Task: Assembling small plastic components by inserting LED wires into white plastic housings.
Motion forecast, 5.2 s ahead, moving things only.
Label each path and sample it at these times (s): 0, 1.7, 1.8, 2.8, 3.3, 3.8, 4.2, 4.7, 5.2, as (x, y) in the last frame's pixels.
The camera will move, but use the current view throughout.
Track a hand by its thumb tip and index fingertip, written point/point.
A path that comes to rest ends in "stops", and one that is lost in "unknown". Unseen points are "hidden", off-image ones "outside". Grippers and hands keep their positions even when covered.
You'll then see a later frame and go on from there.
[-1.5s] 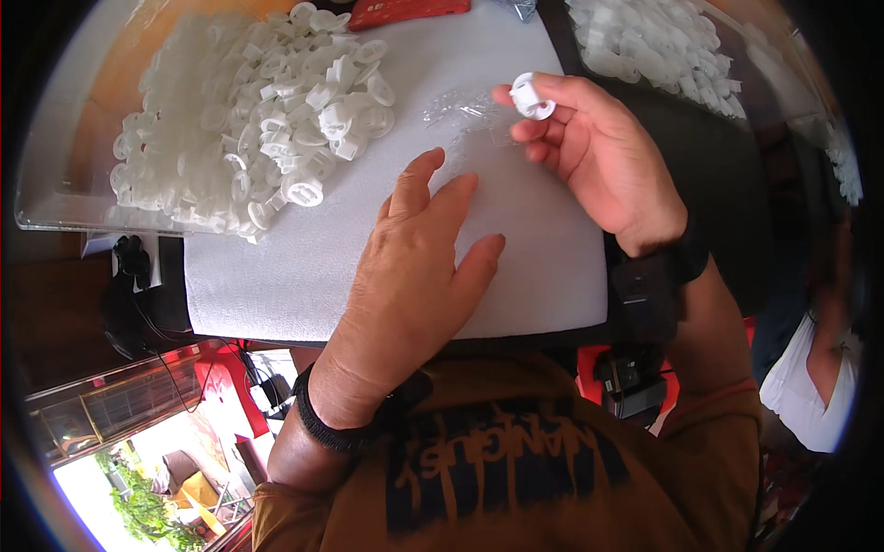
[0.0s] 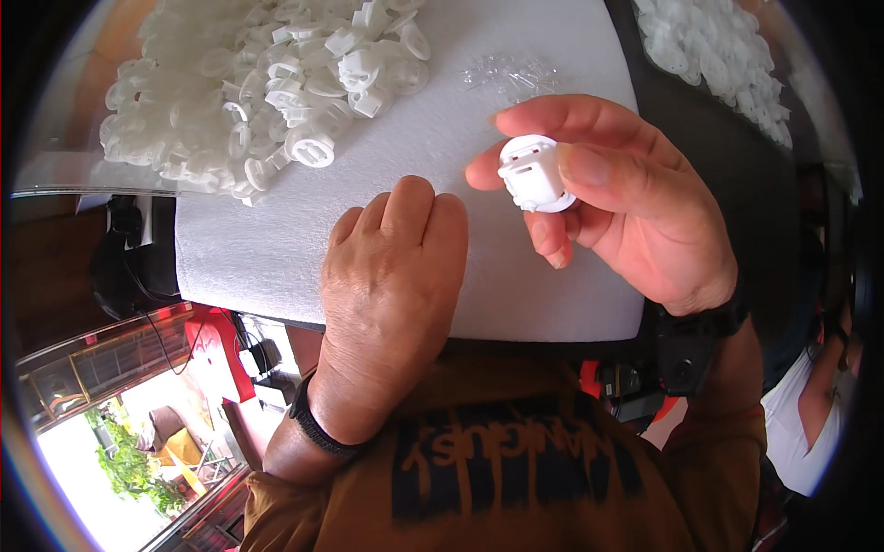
white plastic housing: (536, 174) (528, 160) (529, 161) (527, 238) (533, 241) (536, 247) (537, 247) (528, 234) (519, 235)
clear LED with wire leads: hidden (401, 212) (401, 212) (461, 263) (475, 268) (492, 275) (498, 277) (493, 270) (490, 264)
left hand: (437, 241)/(435, 234) (385, 212)/(398, 193) (382, 217)/(397, 196) (426, 274)/(424, 241) (446, 289)/(443, 256) (454, 278)/(463, 266) (461, 281)/(469, 268) (469, 287)/(457, 268) (461, 274)/(456, 266)
right hand: (575, 147)/(497, 117) (558, 155)/(497, 108) (557, 165)/(495, 110) (572, 245)/(479, 206) (582, 245)/(488, 211) (587, 253)/(492, 213) (587, 253)/(494, 214) (556, 264)/(501, 197) (549, 307)/(493, 187)

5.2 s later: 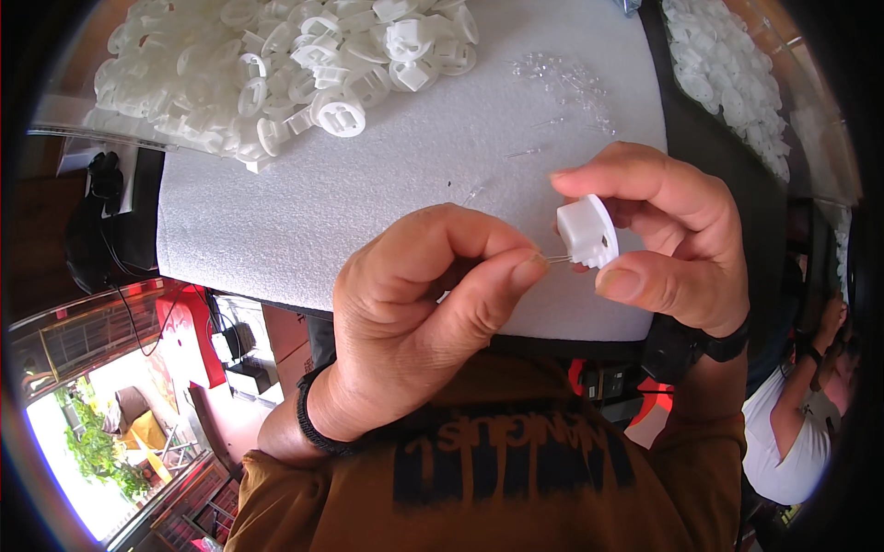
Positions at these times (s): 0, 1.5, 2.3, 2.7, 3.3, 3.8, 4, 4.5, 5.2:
white plastic housing: (587, 232) (565, 232) hidden hidden hidden hidden hidden hidden hidden
white plastic housing: (338, 115) (338, 115) (338, 115) (337, 119) (331, 115) (409, 236) (488, 261) (525, 231) (526, 237)
clear LED with wire leads: (475, 190) (475, 190) hidden hidden hidden (373, 262) (388, 250) (484, 245) (480, 255)
left hand: (527, 265)/(508, 257) (493, 269)/(502, 241) (457, 222)/(470, 187) (463, 243)/(473, 217) (360, 255)/(360, 241) (362, 271)/(357, 247) (357, 257)/(363, 230) (451, 256)/(447, 222) (445, 265)/(449, 245)
right hand: (615, 303)/(559, 182) (601, 290)/(553, 173) (535, 40)/outside (362, 127)/(346, 101) (351, 134)/(357, 104) (436, 218)/(390, 169) (536, 245)/(450, 187) (581, 262)/(525, 166) (594, 244)/(542, 182)

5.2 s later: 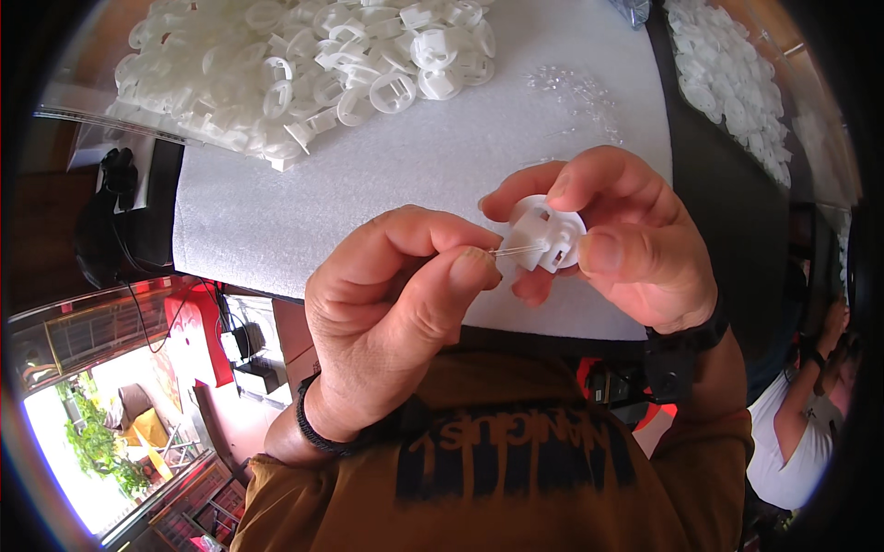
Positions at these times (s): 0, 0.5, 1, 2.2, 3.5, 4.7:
white plastic housing: (544, 235) (544, 238) (543, 222) (527, 227) (503, 268) (500, 287)
clear LED with wire leads: (503, 251) (506, 252) (509, 254) (494, 258) (489, 282) hidden
left hand: (471, 259)/(472, 243) (471, 247)/(474, 241) (480, 277)/(476, 265) (468, 275)/(460, 265) (471, 284)/(469, 274) (455, 278)/(468, 263)
right hand: (604, 243)/(558, 187) (600, 269)/(572, 206) (586, 275)/(578, 215) (565, 278)/(553, 236) (537, 312)/(496, 251) (499, 318)/(486, 257)

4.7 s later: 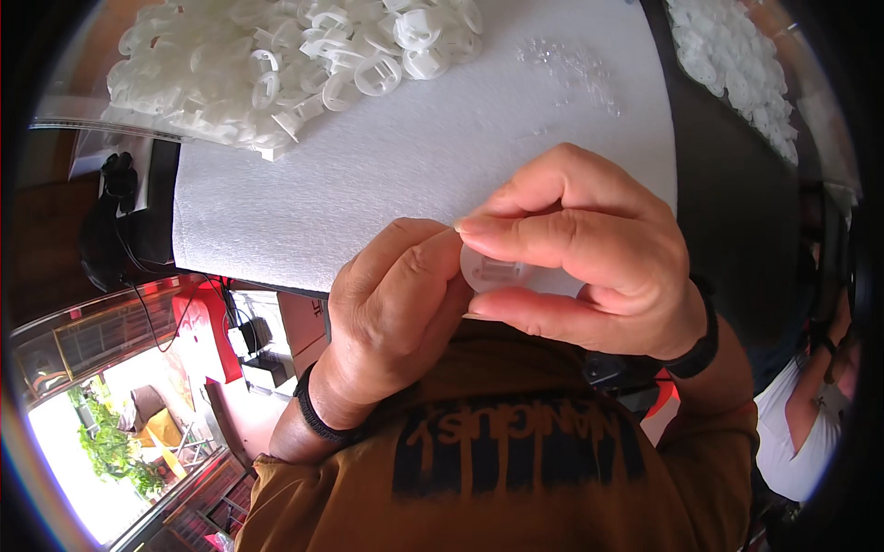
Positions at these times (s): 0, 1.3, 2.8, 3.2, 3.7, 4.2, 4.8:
white plastic housing: hidden (433, 57) (494, 235) (493, 246) (489, 272) (463, 396) (543, 374)
left hand: (450, 261)/(460, 244) (453, 269)/(459, 240) (446, 220)/(462, 211) (442, 231)/(453, 217) (429, 237)/(424, 217) (440, 206)/(453, 185) (534, 177)/(532, 150)
right hand: (494, 301)/(473, 234) (435, 77)/(454, 50) (556, 209)/(472, 182) (555, 230)/(472, 189) (548, 271)/(509, 247) (515, 418)/(493, 413) (599, 395)/(587, 368)

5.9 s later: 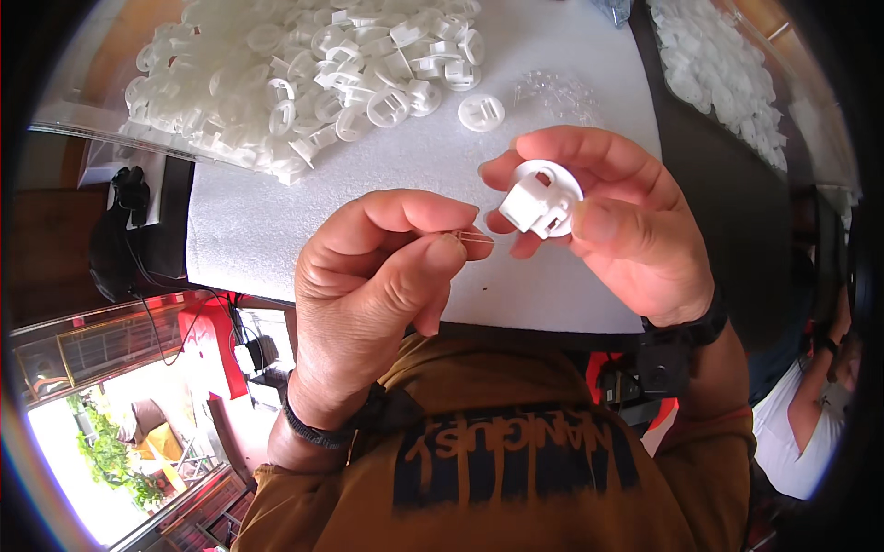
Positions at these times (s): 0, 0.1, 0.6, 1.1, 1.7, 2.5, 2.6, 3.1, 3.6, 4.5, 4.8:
white plastic housing: (541, 200) (538, 209) (535, 220) (532, 223) (534, 212) (531, 212) (530, 213) (520, 223) (507, 240) (526, 226) (521, 236)
clear LED with wire leads: (464, 235) (473, 238) (491, 237) (492, 237) (500, 237) (498, 235) (498, 236) (482, 246) (486, 254) (498, 250) (486, 255)
left hand: (443, 242)/(450, 212) (448, 247)/(452, 214) (470, 252)/(464, 214) (474, 251)/(470, 219) (476, 263)/(474, 229) (462, 259)/(462, 238) (462, 259)/(462, 238) (474, 267)/(461, 219) (474, 259)/(467, 246) (487, 269)/(481, 258) (480, 269)/(471, 256)
right hand: (595, 208)/(518, 130) (591, 222)/(515, 139) (588, 243)/(519, 159) (580, 248)/(521, 166) (574, 261)/(530, 159) (559, 271)/(536, 178) (555, 270)/(538, 181) (545, 279)/(526, 188) (529, 298)/(500, 218) (521, 281)/(500, 179) (523, 287)/(500, 187)

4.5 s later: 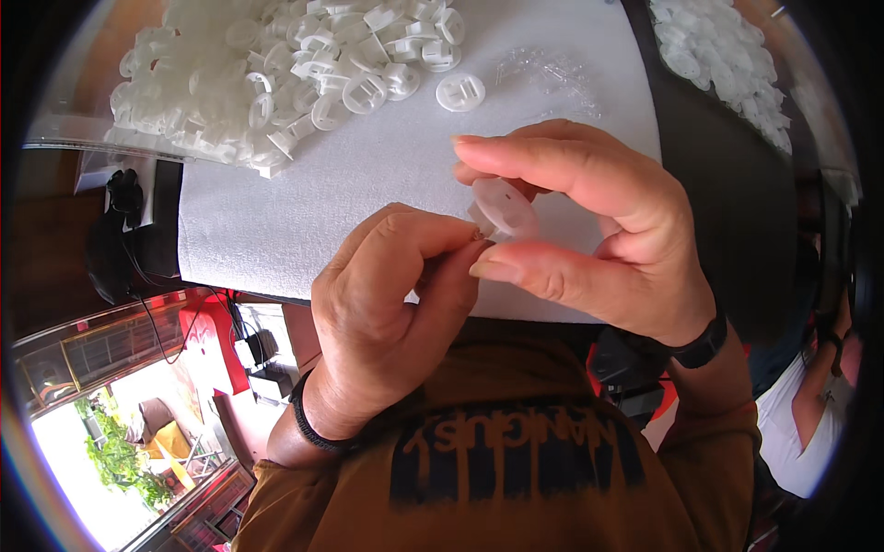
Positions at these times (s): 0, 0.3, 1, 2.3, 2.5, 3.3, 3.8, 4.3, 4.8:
white plastic housing: (503, 210) (498, 220) (586, 90) hidden hidden hidden hidden hidden hidden
white plastic housing: (460, 92) (460, 92) (460, 92) (508, 238) (562, 256) (590, 206) (538, 182) (563, 183) (564, 193)
clear LED with wire leads: (479, 236) (466, 242) (555, 105) hidden hidden hidden hidden hidden hidden
clear LED with wire leads: hidden hidden hidden (554, 135) (554, 135) (495, 142) (466, 233) (499, 236) (499, 229)
left hand: (469, 257)/(461, 245) (461, 257)/(449, 244) (445, 251)/(434, 218) (447, 225)/(449, 200) (493, 161)/(500, 136) (462, 156)/(467, 142) (443, 243)/(447, 211) (465, 249)/(472, 221) (463, 230)/(474, 214)
right hand: (501, 270)/(471, 158) (503, 277)/(471, 167) (640, 135)/(604, 45) (528, 239)/(525, 224) (537, 287)/(537, 255) (562, 280)/(549, 205) (595, 177)/(519, 151) (603, 193)/(535, 143) (594, 203)/(522, 155)

